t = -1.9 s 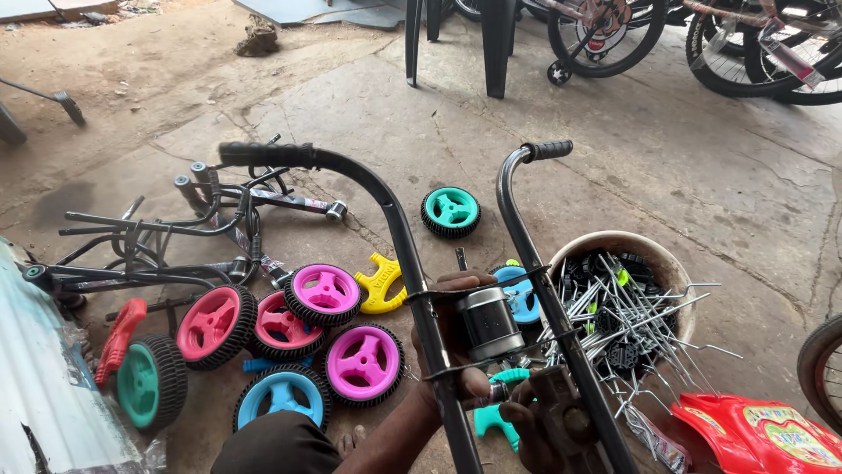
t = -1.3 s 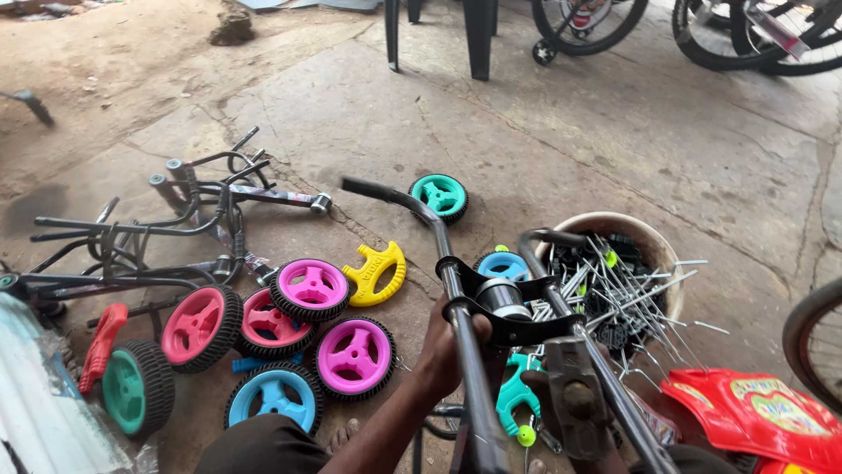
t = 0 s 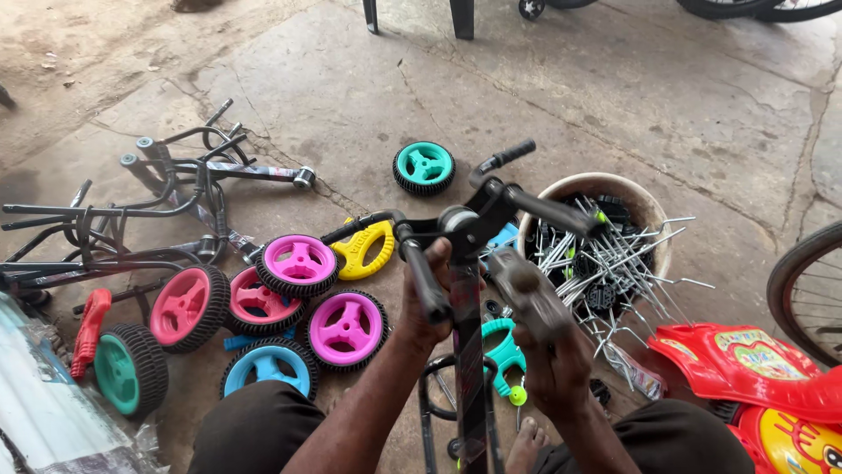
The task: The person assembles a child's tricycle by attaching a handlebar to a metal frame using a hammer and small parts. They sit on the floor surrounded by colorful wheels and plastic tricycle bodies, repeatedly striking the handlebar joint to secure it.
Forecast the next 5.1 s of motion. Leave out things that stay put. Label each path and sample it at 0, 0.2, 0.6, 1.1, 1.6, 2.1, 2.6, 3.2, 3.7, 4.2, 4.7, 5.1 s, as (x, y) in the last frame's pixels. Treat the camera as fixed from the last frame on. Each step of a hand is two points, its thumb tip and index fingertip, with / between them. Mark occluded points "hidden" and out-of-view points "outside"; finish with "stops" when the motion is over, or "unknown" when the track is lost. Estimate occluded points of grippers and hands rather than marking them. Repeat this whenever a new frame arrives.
black tricycle frame with handlebar: (462, 244) (463, 246) (454, 241) (446, 241) (473, 266) (465, 270) (479, 278) (494, 275) (495, 271) (466, 245) (462, 250) (446, 261)
hammer with wooden handle: (533, 309) (540, 331) (568, 339) (510, 302) (547, 346) (576, 362) (584, 355) (596, 358) (587, 313) (623, 307) (521, 350) (555, 333)
left hand: (443, 243)/(472, 247) (445, 248)/(469, 252) (436, 244)/(457, 252) (435, 251)/(453, 257) (474, 325)/(455, 242) (479, 337)/(430, 230) (499, 353)/(443, 235) (511, 315)/(450, 235) (480, 284)/(463, 238) (465, 263)/(431, 219) (472, 272)/(429, 208) (455, 297)/(446, 296)
right hand: (522, 331)/(523, 317) (523, 340)/(533, 321) (533, 342)/(531, 319) (507, 325)/(511, 318) (527, 348)/(521, 336) (572, 377)/(550, 339) (575, 370)/(559, 330) (578, 374)/(577, 323) (605, 323)/(574, 288) (620, 323)/(604, 285) (490, 385)/(500, 336) (536, 360)/(530, 326)

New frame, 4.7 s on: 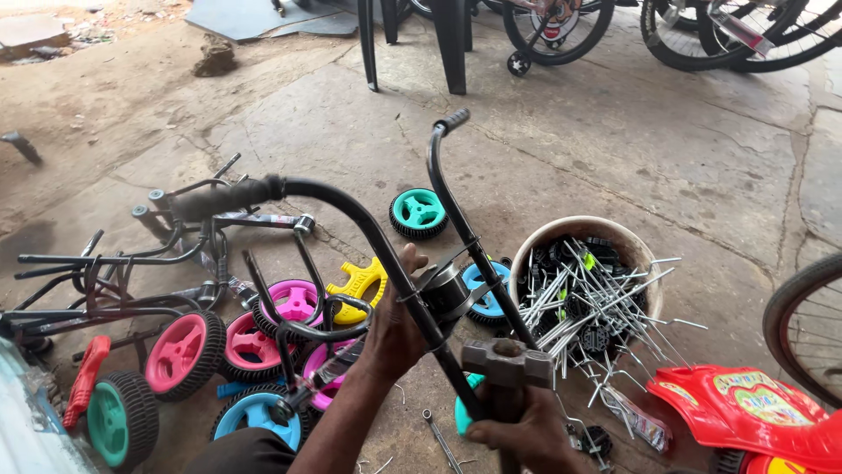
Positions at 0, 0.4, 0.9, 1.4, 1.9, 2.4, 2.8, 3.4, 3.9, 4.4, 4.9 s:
black tricycle frame with handlebar: (441, 292) (435, 303) (449, 296) (441, 321) (447, 345) (437, 350) (447, 341) (444, 338) (427, 293) (424, 282) (439, 312)
hammer with wooden handle: (507, 392) (536, 374) (534, 373) (543, 372) (627, 377) (529, 358) (497, 360) (534, 378) (564, 355) (613, 362) (587, 366)
left hand: (453, 314)/(407, 253) (444, 339)/(435, 339) (433, 307)/(424, 303) (429, 313)/(422, 310) (425, 330)/(422, 333) (411, 340)/(410, 341) (418, 331)/(419, 329) (411, 332)/(413, 330) (420, 315)/(417, 289) (451, 327)/(438, 322) (480, 338)/(459, 334)
right hand: (475, 429)/(487, 378) (518, 402)/(513, 367) (506, 400)/(514, 380) (518, 397)/(524, 384) (597, 421)/(612, 373) (521, 385)/(526, 352) (499, 404)/(501, 369) (527, 409)/(530, 386) (540, 380)/(568, 337) (573, 374)/(605, 338) (559, 375)/(569, 362)

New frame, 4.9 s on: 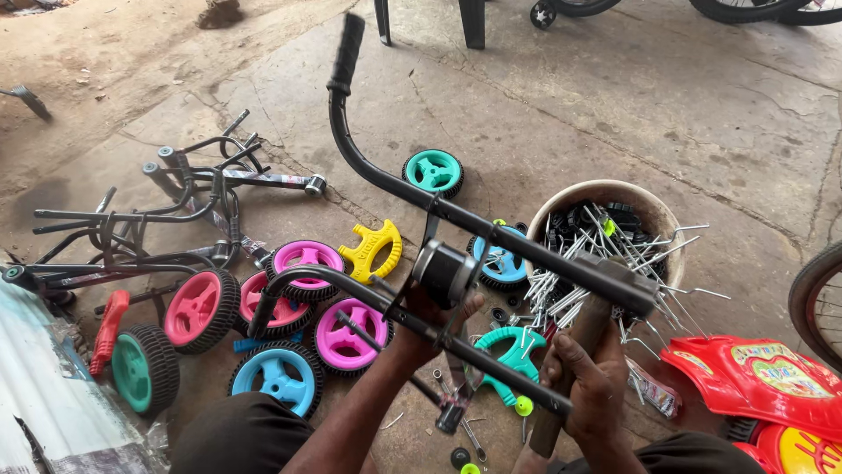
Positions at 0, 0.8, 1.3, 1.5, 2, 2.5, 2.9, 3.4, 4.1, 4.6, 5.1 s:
black tricycle frame with handlebar: (442, 274) (431, 248) (523, 278) (603, 286) outside outside outside outside outside outside outside
hammer with wooden handle: (588, 329) (478, 423) hidden hidden hidden hidden hidden hidden hidden hidden hidden
left hand: (483, 300)/(462, 295) (461, 290)/(453, 280) (537, 330)/(517, 321) (602, 349)/(579, 327) outside outside outside outside outside outside outside
right hand: (559, 337)/(571, 325) (455, 398)/(468, 400) (491, 400)/(491, 372) (596, 372)/(610, 348) outside outside outside outside outside outside outside

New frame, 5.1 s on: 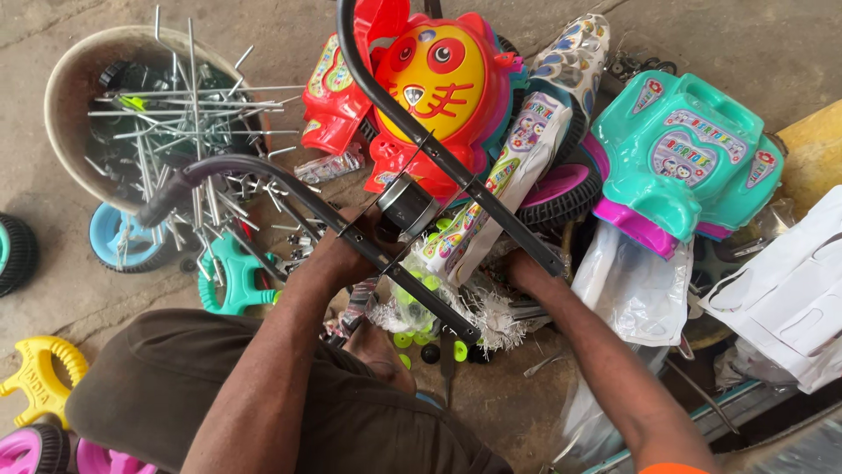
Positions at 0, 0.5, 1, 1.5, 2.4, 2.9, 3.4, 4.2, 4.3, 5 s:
black tricycle frame with handlebar: (407, 207) (401, 204) (402, 203) (406, 200) (410, 203) (409, 200) (404, 201) (404, 204) (408, 203) (429, 203)
left hand: (402, 250)/(383, 232) (399, 248)/(380, 229) (397, 248)/(381, 230) (401, 243)/(389, 222) (406, 248)/(389, 226) (404, 245)/(391, 221) (400, 247)/(387, 223) (402, 247)/(385, 228) (405, 246)/(389, 228) (416, 250)/(405, 230)
right hand: (513, 263)/(513, 260) (513, 252)/(511, 247) (522, 265)/(525, 260) (512, 273)/(509, 266) (523, 289)/(520, 282) (497, 270)/(476, 258) (515, 263)/(514, 261) (520, 256)/(518, 255) (513, 258)/(512, 256) (525, 260)/(527, 256)

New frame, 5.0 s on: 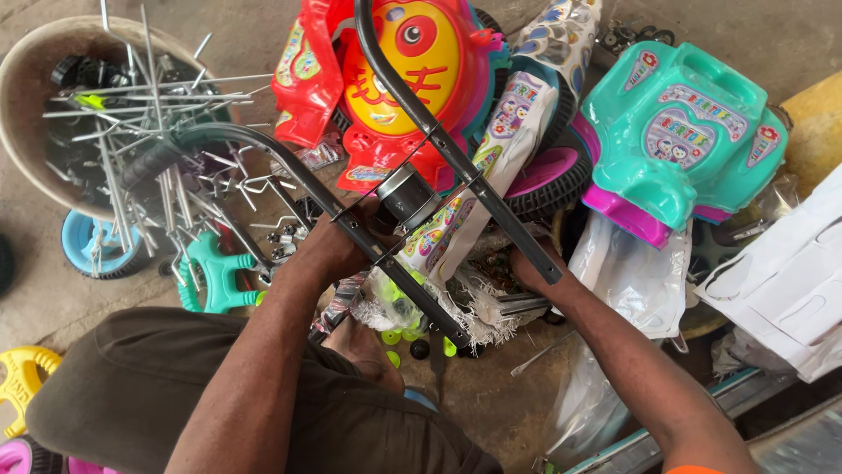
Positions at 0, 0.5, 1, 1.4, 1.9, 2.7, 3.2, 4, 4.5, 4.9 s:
black tricycle frame with handlebar: (407, 196) (417, 194) (413, 196) (420, 196) (430, 196) (430, 198) (335, 152) (343, 118) stops
left hand: (395, 247)/(383, 225) (407, 241)/(397, 221) (402, 240)/(391, 224) (407, 240)/(397, 224) (412, 244)/(403, 223) (414, 245)/(401, 226) (336, 213)/(337, 208) (464, 339)/(461, 318) (445, 303)/(437, 289) (442, 290)/(432, 281)
right hand: (515, 248)/(517, 244) (462, 229)/(462, 213) (508, 281)/(505, 279) (496, 245)/(496, 238) (516, 258)/(506, 247) (519, 272)/(515, 268) (492, 280)/(466, 268) (495, 327)/(476, 308) (490, 273)/(467, 261) (489, 277)/(478, 269)

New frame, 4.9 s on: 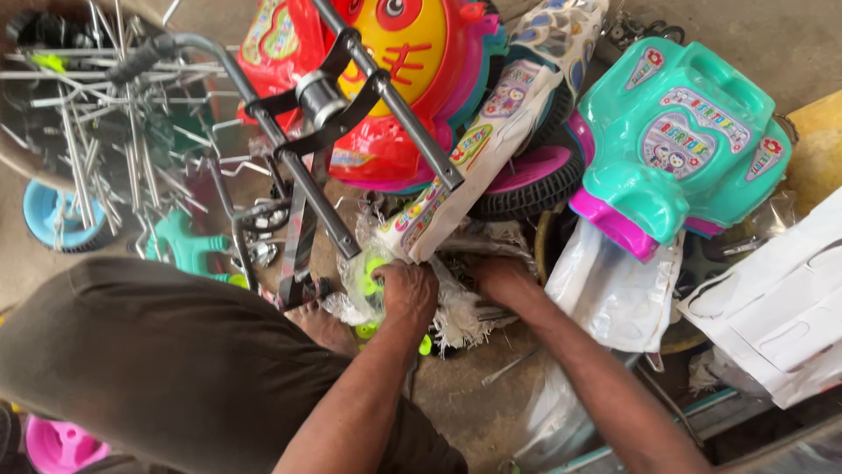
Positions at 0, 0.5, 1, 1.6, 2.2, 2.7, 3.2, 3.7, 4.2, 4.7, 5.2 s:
left hand: (423, 286)/(414, 275) (438, 292)/(434, 278) (444, 293)/(445, 283) (445, 291)/(448, 280) (442, 293)/(445, 281) (444, 279)/(447, 255) (445, 283)/(448, 260) (440, 291)/(442, 279) (441, 293)/(442, 282) (443, 292)/(445, 282) (438, 291)/(437, 281)
right hand: (473, 275)/(463, 266) (490, 256)/(480, 235) (506, 286)/(484, 279) (487, 267)/(488, 258) (498, 282)/(486, 275) (490, 281)/(489, 274) (502, 281)/(495, 276) (481, 274)/(477, 263) (487, 283)/(479, 265) (495, 285)/(496, 277) (476, 253)/(472, 249)

